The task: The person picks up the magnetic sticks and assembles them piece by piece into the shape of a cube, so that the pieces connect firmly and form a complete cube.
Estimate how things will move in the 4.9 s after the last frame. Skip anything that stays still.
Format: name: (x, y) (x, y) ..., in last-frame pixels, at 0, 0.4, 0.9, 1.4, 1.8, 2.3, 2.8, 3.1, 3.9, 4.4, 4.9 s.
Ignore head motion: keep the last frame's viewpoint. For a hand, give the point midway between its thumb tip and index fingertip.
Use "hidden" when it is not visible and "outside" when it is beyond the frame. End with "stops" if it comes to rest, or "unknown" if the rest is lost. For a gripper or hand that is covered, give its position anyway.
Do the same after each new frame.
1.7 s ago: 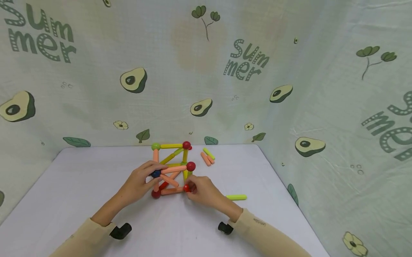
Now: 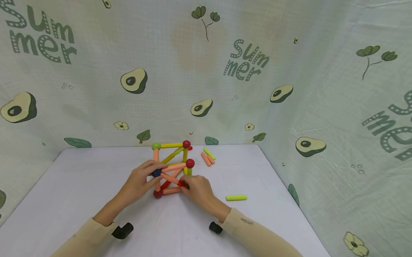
short red magnetic stick: (183, 183) (182, 184) (176, 184) (168, 191) (166, 190) hidden hidden hidden hidden hidden hidden
long peach magnetic stick: (206, 159) (206, 159) (206, 159) (206, 159) (206, 159) (206, 159) (206, 158) (205, 158) (178, 167) (171, 172) (170, 171)
left hand: (163, 175) (162, 175) (158, 169) (173, 180) (170, 181) (160, 180) (158, 179) (158, 180) (160, 178) stops
right hand: (179, 188) (189, 180) (184, 185) (174, 188) (189, 155) (190, 170) (207, 160) (207, 163) (184, 170) (179, 173) (181, 172)

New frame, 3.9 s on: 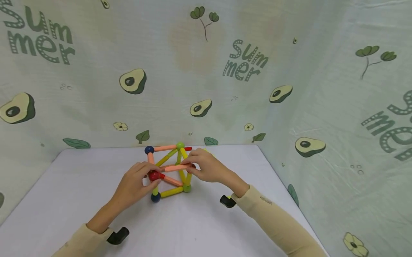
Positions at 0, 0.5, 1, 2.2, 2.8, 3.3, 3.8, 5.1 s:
long peach magnetic stick: (177, 168) (170, 172) stops
long lime-green magnetic stick: hidden hidden hidden (212, 151) (199, 177) (168, 189) stops
left hand: (159, 179) (159, 178) (158, 177) (155, 176) (155, 176) (154, 176) (150, 182) (164, 193)
right hand: (183, 170) (178, 174) (180, 173) (216, 155) (203, 180) (173, 191) (164, 191) (208, 159)

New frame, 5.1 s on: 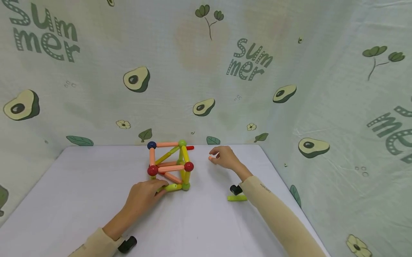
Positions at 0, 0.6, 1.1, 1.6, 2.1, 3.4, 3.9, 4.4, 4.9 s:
long peach magnetic stick: (171, 168) (171, 168) (171, 168) (171, 168) (171, 168) (171, 168) (170, 168) (169, 169) (183, 165)
long lime-green magnetic stick: (168, 188) (168, 188) (168, 188) (167, 188) (167, 188) (167, 185) (166, 184) (164, 184) (179, 181)
short peach magnetic stick: (212, 159) (211, 163) (192, 181) (183, 185) (183, 184) (182, 180) (178, 174) (178, 174) (189, 168)
left hand: (166, 192) (166, 192) (166, 192) (166, 191) (166, 192) (175, 186) (173, 183) (151, 147) (149, 154)
right hand: (210, 159) (212, 165) (192, 186) (181, 190) (179, 190) (186, 175) (182, 171) (181, 172) (192, 160)

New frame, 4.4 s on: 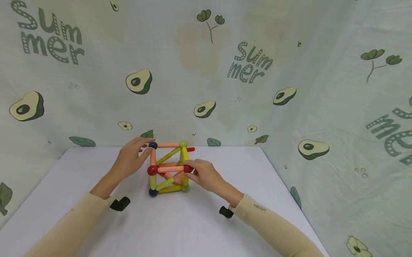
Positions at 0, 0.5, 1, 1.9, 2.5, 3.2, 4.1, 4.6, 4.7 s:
magnetic stick-and-ball cube frame: (169, 168) (172, 170) (173, 172) (173, 174) (173, 174) (168, 174) (164, 175) stops
short red magnetic stick: hidden (164, 184) (171, 191) (173, 193) (174, 193) (169, 194) (165, 195) stops
long peach magnetic stick: (171, 169) (184, 166) (189, 167) (189, 169) (187, 169) (186, 168) (181, 169) stops
long lime-green magnetic stick: (165, 184) (180, 182) (186, 184) (188, 185) (187, 186) (183, 186) (180, 186) stops
short peach magnetic stick: (179, 175) (190, 169) (194, 168) (194, 170) (192, 170) (189, 169) (186, 170) stops
long lime-green magnetic stick: (237, 197) (237, 197) (237, 197) (186, 158) (166, 163) (163, 163) (159, 162) stops
left hand: (153, 148) (151, 155) (152, 165) (152, 171) (154, 168) (154, 167) (149, 168) stops
right hand: (182, 172) (193, 161) (230, 192) (185, 162) (165, 167) (185, 147) (193, 156) (189, 145) (185, 147)

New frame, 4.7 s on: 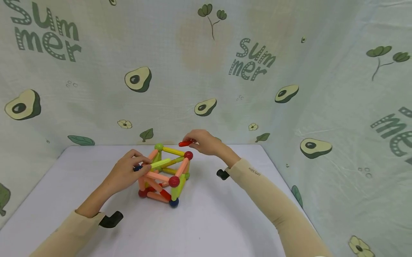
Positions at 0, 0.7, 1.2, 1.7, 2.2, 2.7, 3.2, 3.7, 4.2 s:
short red magnetic stick: (165, 195) (165, 195) (165, 195) (165, 195) (165, 195) (165, 195) (166, 195) (174, 193) (176, 193)
long lime-green magnetic stick: (159, 164) (159, 164) (159, 164) (159, 164) (163, 163) (163, 163) (163, 163) (169, 163) (171, 163)
short red magnetic stick: (185, 143) (178, 151) (180, 151) (177, 155) (178, 157) (179, 158) (178, 159) (182, 156) (183, 156)
left hand: (150, 168) (150, 168) (150, 168) (150, 168) (161, 162) (167, 163) stops
right hand: (186, 146) (177, 153) (178, 154) (175, 158) (174, 161) (183, 153) (186, 156) (190, 152) (191, 152)

